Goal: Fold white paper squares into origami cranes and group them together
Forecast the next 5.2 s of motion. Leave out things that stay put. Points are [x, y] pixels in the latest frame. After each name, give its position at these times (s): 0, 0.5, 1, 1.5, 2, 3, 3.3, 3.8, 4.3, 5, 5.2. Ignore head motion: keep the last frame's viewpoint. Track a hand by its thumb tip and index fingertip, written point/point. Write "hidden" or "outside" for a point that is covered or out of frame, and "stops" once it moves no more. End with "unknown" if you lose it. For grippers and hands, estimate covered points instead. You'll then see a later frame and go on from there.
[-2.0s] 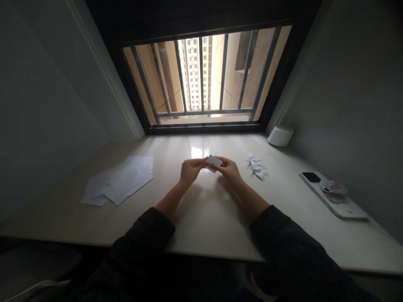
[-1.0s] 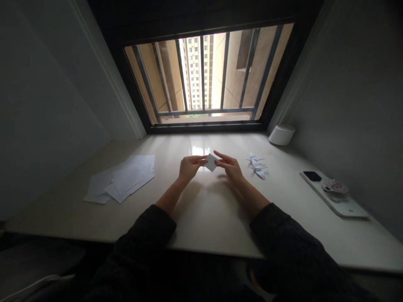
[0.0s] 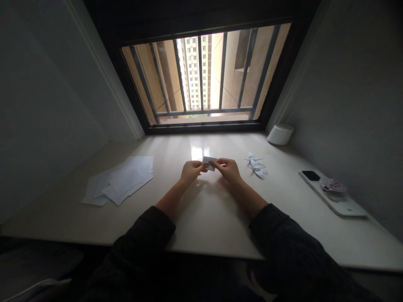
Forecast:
folded white paper square: [209, 164] [212, 164] [207, 156] [208, 156] [207, 157] [207, 155] [207, 155] [207, 157] [207, 158] stops
left hand: [210, 164]/[209, 167] [211, 166]/[210, 170] [206, 161]/[207, 166] [207, 160]/[209, 166] [207, 160]/[209, 164] [206, 158]/[206, 163] [202, 155]/[202, 162] [200, 154]/[202, 160] [206, 159]/[206, 163] [203, 157]/[203, 161] [204, 158]/[203, 151]
right hand: [211, 161]/[213, 167] [215, 160]/[216, 165] [209, 163]/[210, 164] [210, 162]/[211, 166] [213, 160]/[210, 163] [207, 166]/[210, 167] [206, 166]/[209, 168] [206, 167]/[208, 169] [205, 168]/[206, 168] [206, 169]/[206, 161] [208, 167]/[208, 157]

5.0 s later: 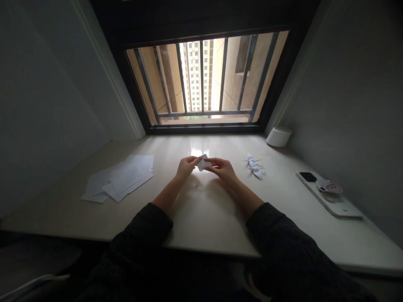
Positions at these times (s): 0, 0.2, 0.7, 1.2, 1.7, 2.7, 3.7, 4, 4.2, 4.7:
left hand: [202, 157]/[202, 161] [203, 157]/[203, 151] [208, 165]/[207, 156] [208, 163]/[207, 157] [205, 158]/[204, 158] [204, 158]/[203, 156] [203, 157]/[202, 157] [204, 157]/[197, 158] [203, 157]/[196, 158] [206, 160]/[203, 155]
right hand: [205, 168]/[205, 160] [207, 166]/[207, 157] [211, 162]/[210, 157] [212, 160]/[210, 158] [208, 162]/[208, 159] [212, 161]/[212, 157] stops

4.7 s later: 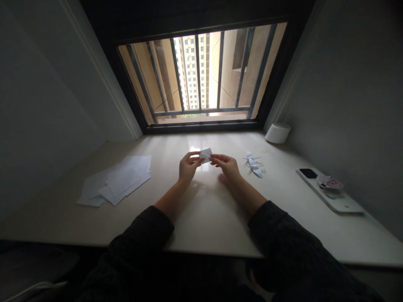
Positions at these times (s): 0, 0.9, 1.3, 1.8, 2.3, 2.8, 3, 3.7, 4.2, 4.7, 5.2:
folded white paper square: [205, 155] [204, 154] [205, 155] [208, 155] [204, 155] [207, 161] [205, 161] [202, 164] [206, 163] [212, 159] [210, 157]
left hand: [205, 159]/[201, 154] [204, 158]/[201, 158] [204, 158]/[197, 157] [207, 159]/[199, 160] [201, 156]/[193, 160] [203, 160]/[202, 157] [203, 159]/[199, 155] [201, 158]/[200, 158] [204, 157]/[203, 156] [209, 161]/[208, 157] [206, 158]/[205, 155]
right hand: [211, 159]/[211, 156] [211, 158]/[211, 155] [211, 158]/[211, 156] [208, 161]/[213, 155] [209, 159]/[210, 156] [208, 163]/[211, 157] [204, 167]/[205, 162] [203, 172]/[202, 164] [207, 163]/[208, 164] [213, 156]/[214, 158] [211, 158]/[211, 157]

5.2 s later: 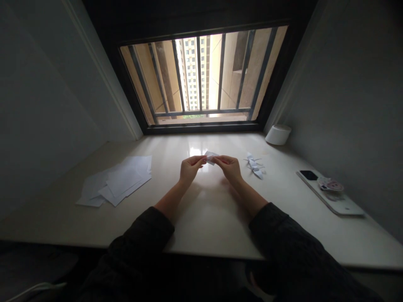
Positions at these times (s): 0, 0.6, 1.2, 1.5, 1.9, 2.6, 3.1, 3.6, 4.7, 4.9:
right hand: [212, 159]/[212, 158] [213, 158]/[212, 158] [213, 158]/[213, 159] [212, 158]/[212, 158] [212, 158]/[212, 157] [211, 160]/[212, 158] [212, 160]/[213, 159] [212, 161]/[215, 159] [213, 159]/[220, 161] [214, 159]/[221, 161]

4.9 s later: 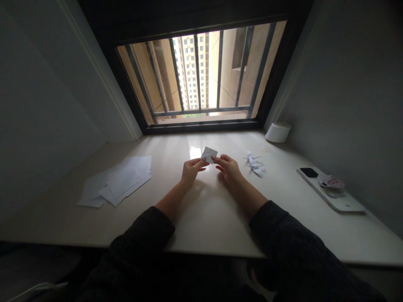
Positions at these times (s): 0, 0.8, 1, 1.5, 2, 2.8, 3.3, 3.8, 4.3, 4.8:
right hand: [214, 158]/[221, 160] [215, 158]/[222, 159] [213, 158]/[218, 157] [213, 159]/[220, 158] [212, 159]/[211, 158] [210, 160]/[212, 152] [209, 162]/[209, 156] stops

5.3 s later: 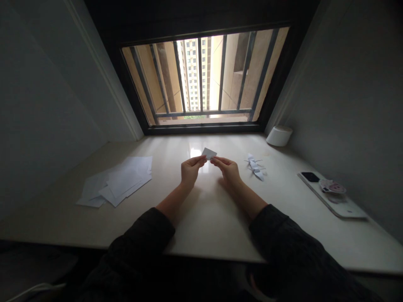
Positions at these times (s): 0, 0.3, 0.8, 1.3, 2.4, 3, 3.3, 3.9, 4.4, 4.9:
folded white paper square: [209, 154] [209, 154] [209, 154] [208, 155] [210, 156] [210, 158] [210, 159] [204, 163] [203, 163] [207, 157]

